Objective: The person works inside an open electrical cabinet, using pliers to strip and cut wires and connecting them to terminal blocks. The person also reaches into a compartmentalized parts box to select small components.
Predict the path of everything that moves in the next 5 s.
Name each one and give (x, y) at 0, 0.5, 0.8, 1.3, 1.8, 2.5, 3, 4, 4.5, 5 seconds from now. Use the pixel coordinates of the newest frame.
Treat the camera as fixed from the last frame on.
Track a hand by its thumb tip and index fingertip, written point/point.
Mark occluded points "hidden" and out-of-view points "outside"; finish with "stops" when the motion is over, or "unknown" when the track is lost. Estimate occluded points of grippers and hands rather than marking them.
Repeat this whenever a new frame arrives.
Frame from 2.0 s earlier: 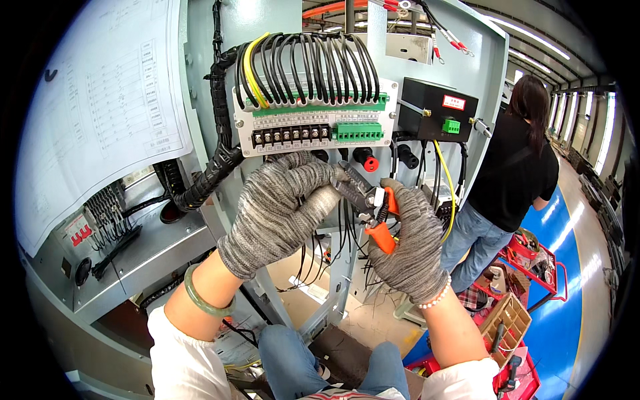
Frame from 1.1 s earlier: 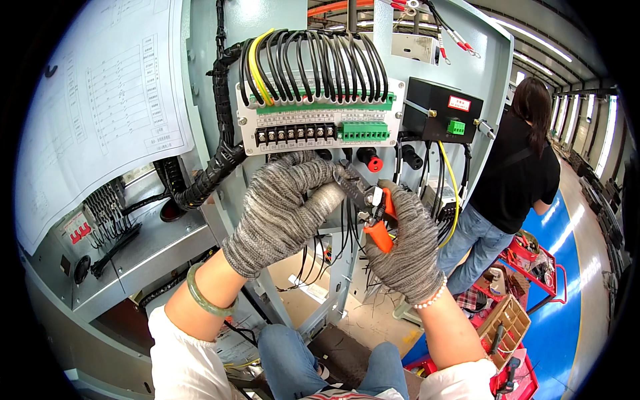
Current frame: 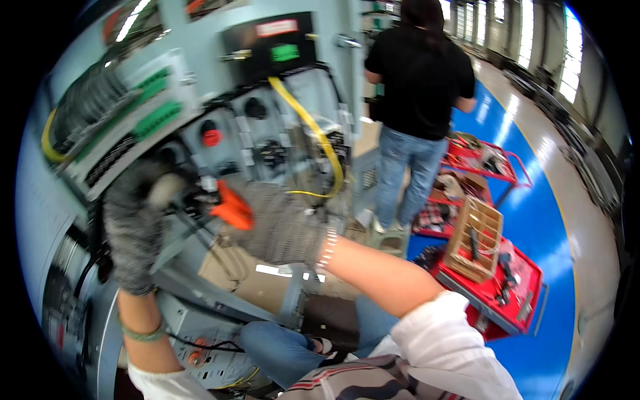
orange-handled wire stripper: (215, 202) (235, 184) (237, 182) (239, 183) (240, 179) (254, 184) (223, 267) (201, 353) (149, 345) (148, 342)
left hand: (173, 184)/(169, 174) (194, 180)/(184, 178) (195, 182)/(184, 182) (196, 181)/(185, 182) (197, 183)/(187, 183) (202, 193)/(185, 187) (320, 318)/(317, 280) (225, 374)/(224, 368) (155, 349)/(159, 342) (162, 350)/(161, 352)
right hand: (230, 225)/(229, 184) (240, 214)/(241, 165) (239, 213)/(240, 169) (243, 210)/(242, 165) (244, 207)/(245, 165) (252, 220)/(255, 173) (331, 293)/(317, 258) (285, 350)/(274, 332) (327, 338)/(319, 330) (327, 337)/(320, 330)

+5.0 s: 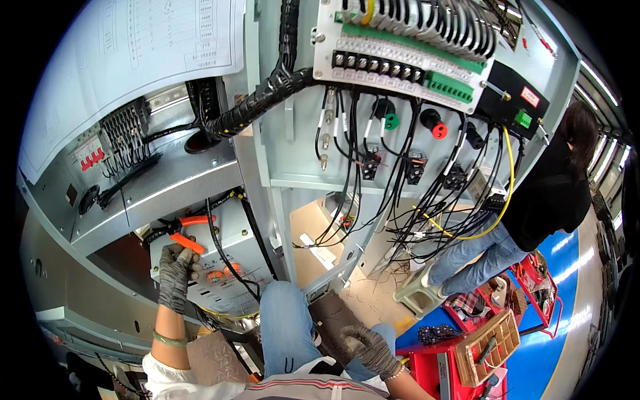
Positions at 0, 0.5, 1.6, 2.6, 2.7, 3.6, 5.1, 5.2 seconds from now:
left hand: (188, 246)/(185, 245) (198, 256)/(196, 248) (397, 320)/(392, 320) (378, 331)/(373, 332) (373, 332)/(369, 333) (373, 337)/(365, 339) (382, 335)/(377, 337) (382, 335)/(376, 337)
right hand: (349, 341)/(347, 331) (362, 332)/(358, 327) (425, 340)/(424, 340) (472, 353)/(478, 357) (472, 352)/(478, 357) (482, 358)/(482, 362) (502, 364)/(501, 365) (502, 364)/(501, 365)

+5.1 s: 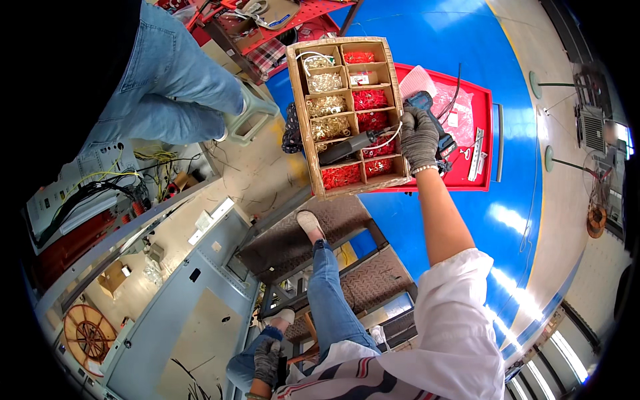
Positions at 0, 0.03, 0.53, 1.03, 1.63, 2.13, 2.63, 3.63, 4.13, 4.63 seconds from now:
left hand: (277, 342)/(279, 345) (277, 342)/(279, 345) (278, 344)/(280, 346) (276, 343)/(278, 346) (274, 339)/(276, 342) (279, 339)/(277, 338) (284, 336)/(287, 342) (281, 334)/(284, 336) (279, 333)/(281, 335) (279, 331)/(280, 329)
right hand: (406, 113)/(407, 111) (407, 113)/(408, 109) (378, 92)/(372, 89) (369, 100)/(361, 92) (372, 109)/(370, 108) (359, 86)/(362, 83) (365, 88)/(371, 85) (363, 80)/(370, 83) (360, 88)/(359, 82) (374, 90)/(375, 92)

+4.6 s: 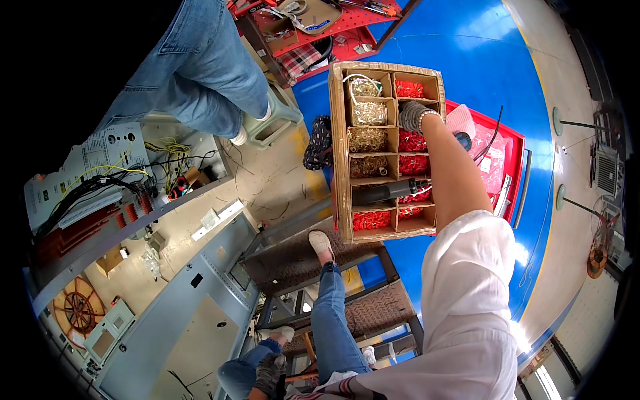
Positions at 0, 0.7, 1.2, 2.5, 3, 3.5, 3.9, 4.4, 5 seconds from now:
left hand: (280, 354)/(280, 351) (278, 349)/(278, 349) (279, 347)/(279, 349) (302, 239)/(333, 237) (286, 284)/(297, 275) (295, 293)/(302, 286) (301, 292)/(308, 286) (300, 295)/(309, 290) (301, 298)/(307, 292)
right hand: (409, 119)/(410, 120) (403, 118)/(402, 120) (404, 118)/(406, 120) (342, 262)/(332, 248) (431, 141)/(427, 133) (406, 113)/(411, 107) (407, 114)/(410, 111) (397, 108)/(393, 107) (406, 115)/(408, 114)

